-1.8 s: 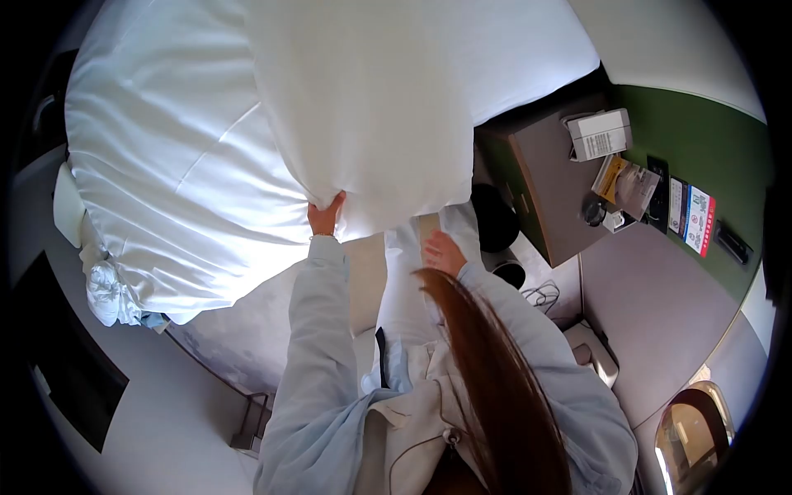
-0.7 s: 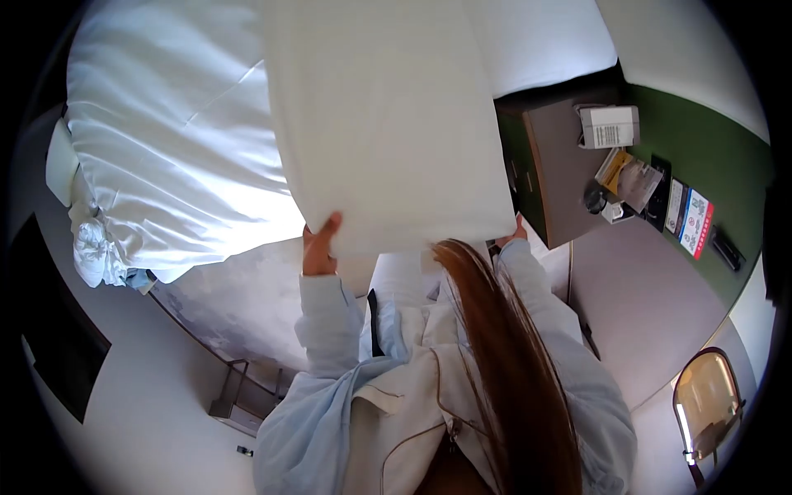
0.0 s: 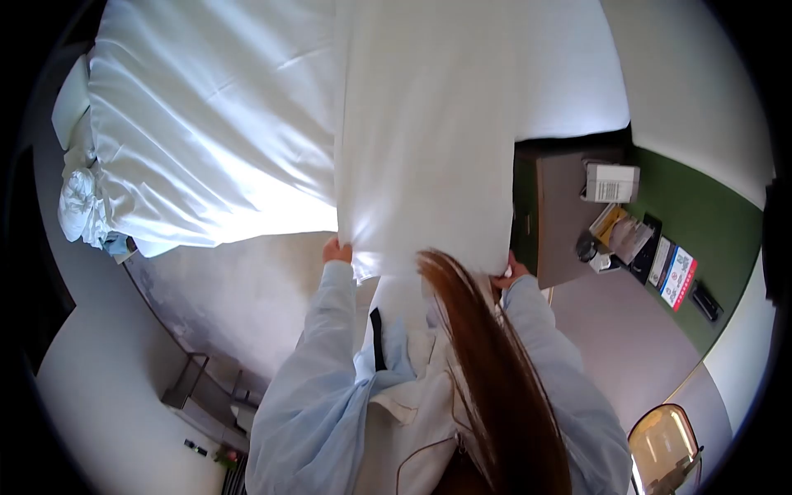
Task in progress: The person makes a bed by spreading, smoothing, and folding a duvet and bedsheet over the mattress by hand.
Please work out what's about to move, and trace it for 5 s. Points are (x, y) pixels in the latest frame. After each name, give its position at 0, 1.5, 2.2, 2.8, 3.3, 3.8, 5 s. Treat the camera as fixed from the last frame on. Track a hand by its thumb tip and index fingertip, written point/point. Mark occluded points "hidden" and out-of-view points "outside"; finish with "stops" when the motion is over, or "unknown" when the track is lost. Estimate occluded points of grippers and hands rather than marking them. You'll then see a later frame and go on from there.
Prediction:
white duvet: (297, 111) outside stops
left hand: (347, 244)/(346, 243) (260, 375)/(266, 390) (234, 414)/(242, 425) (161, 409)/(168, 417) (114, 374)/(118, 381) (83, 349)/(85, 355) unknown
right hand: (507, 258)/(505, 252) (329, 290)/(320, 286) (181, 355)/(179, 349) (106, 363)/(107, 363) (76, 322)/(76, 322) (59, 292)/(59, 292) unknown

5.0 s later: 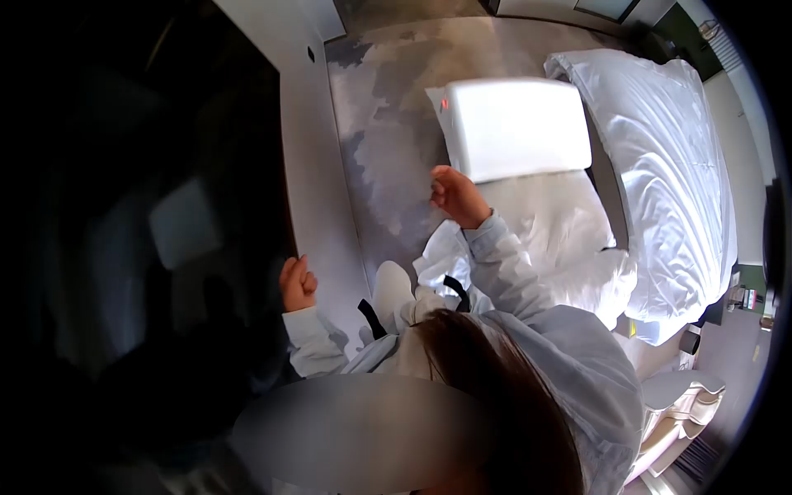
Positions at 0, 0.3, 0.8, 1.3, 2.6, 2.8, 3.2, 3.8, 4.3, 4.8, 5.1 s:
white duvet: (662, 179) (662, 179) (662, 179) (662, 179) (662, 179) (662, 179) (662, 179) (662, 179) (697, 94) (707, 74) (704, 78)
left hand: (304, 258)/(293, 277) (284, 127)/(274, 137) outside outside outside outside (668, 18)/(669, 20) (697, 71)/(703, 75) (695, 78)/(700, 84) (699, 49)/(701, 53) (685, 40)/(687, 44)
right hand: (442, 171)/(436, 175) (461, 100)/(457, 98) (499, 25)/(498, 24) outside (649, 13)/(649, 13) (664, 26)/(663, 25) (689, 41)/(689, 41) (687, 54)/(687, 55) stops

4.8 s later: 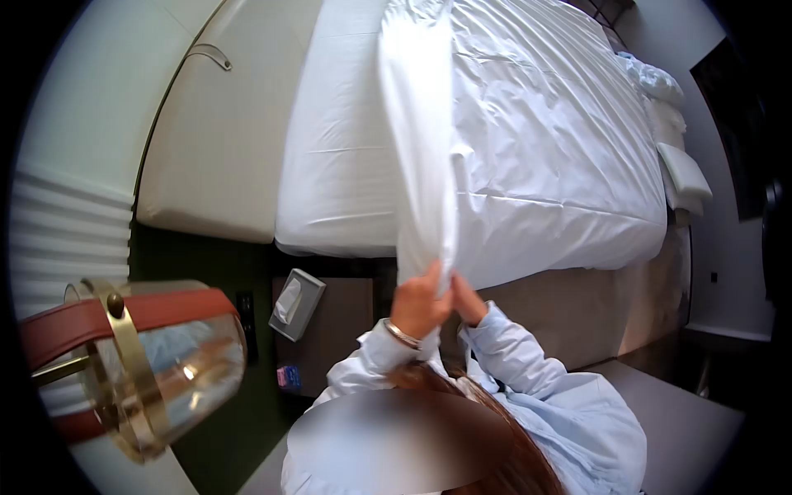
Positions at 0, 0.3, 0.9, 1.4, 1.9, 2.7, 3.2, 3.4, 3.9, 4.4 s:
white duvet: (520, 148) (582, 138) (567, 176) (530, 200) (511, 206) (505, 210) (497, 225) (496, 225) (537, 125) (537, 125)
left hand: (452, 286)/(443, 265) (546, 303)/(538, 288) (489, 290)/(513, 276) (411, 329)/(418, 310) (402, 338)/(408, 335) (401, 351)/(409, 361) (411, 349)/(408, 363) (404, 345)/(403, 356) (415, 302)/(417, 300) (595, 201)/(595, 200)
right hand: (448, 269)/(432, 270) (520, 247)/(514, 241) (561, 224)/(546, 223) (532, 271)/(526, 272) (545, 283)/(538, 291) (532, 303)/(531, 307) (543, 305)/(541, 311) (528, 306)/(528, 315) (558, 288)/(556, 285) (673, 313)/(672, 308)

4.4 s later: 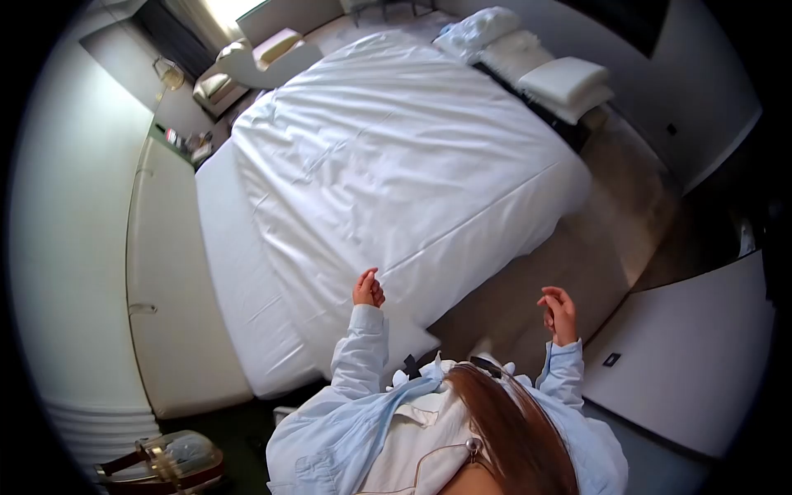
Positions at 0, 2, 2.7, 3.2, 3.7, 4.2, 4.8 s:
left hand: (371, 272)/(376, 269) (636, 52)/(637, 53) (600, 23)/(598, 23) outside outside outside outside
right hand: (550, 296)/(547, 291) (701, 119)/(701, 118) (624, 19)/(625, 20) (588, 7)/(590, 8) outside outside outside

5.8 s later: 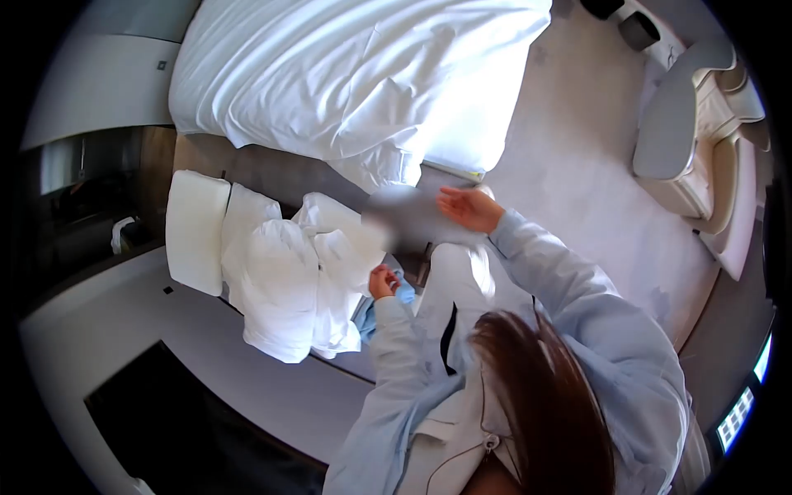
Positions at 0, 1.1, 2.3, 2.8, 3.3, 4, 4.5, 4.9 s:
white duvet: (334, 74) (371, 115) (369, 124) (361, 98) (353, 76) (364, 87) (394, 75) (393, 64)
left hand: (384, 270)/(382, 267) (352, 197)/(367, 197) unknown
right hand: (457, 196)/(444, 191) (496, 161)/(479, 150) (454, 285)/(438, 283) (470, 259)/(472, 246) (461, 200)/(460, 195) (491, 263)/(491, 244) (482, 320)/(484, 311) (483, 315)/(486, 308)

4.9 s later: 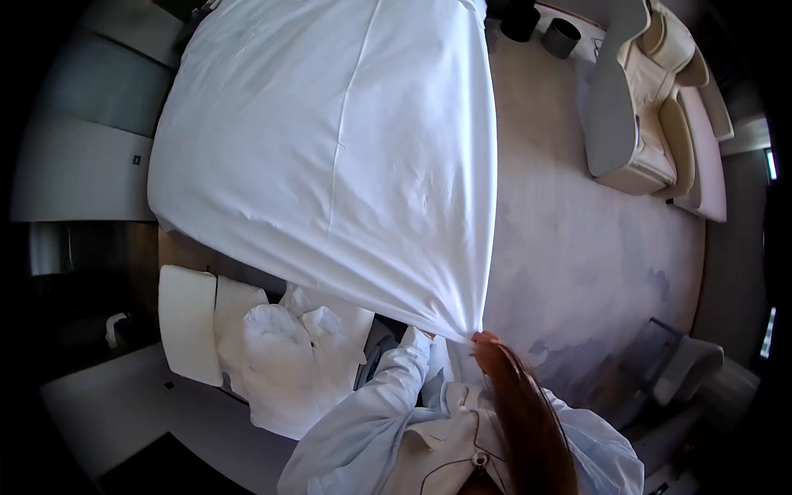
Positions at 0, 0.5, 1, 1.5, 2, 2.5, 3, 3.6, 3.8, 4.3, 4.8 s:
white duvet: (340, 142) (345, 175) (324, 198) (318, 99) (318, 99) (318, 99) (318, 99) (318, 99) (342, 2) outside outside
left hand: (443, 332)/(448, 332) (406, 311)/(416, 310) (340, 322)/(337, 317) (395, 331)/(395, 329) (382, 199)/(386, 198) (490, 126)/(481, 114) (473, 46)/(462, 44) outside (452, 1)/(442, 8) outside outside
right hand: (472, 353)/(472, 345) (481, 353)/(481, 348) (480, 348)/(479, 346) (469, 340)/(470, 330) (515, 259)/(508, 251) (640, 169)/(634, 158) (604, 88)/(594, 83) outside outside outside outside

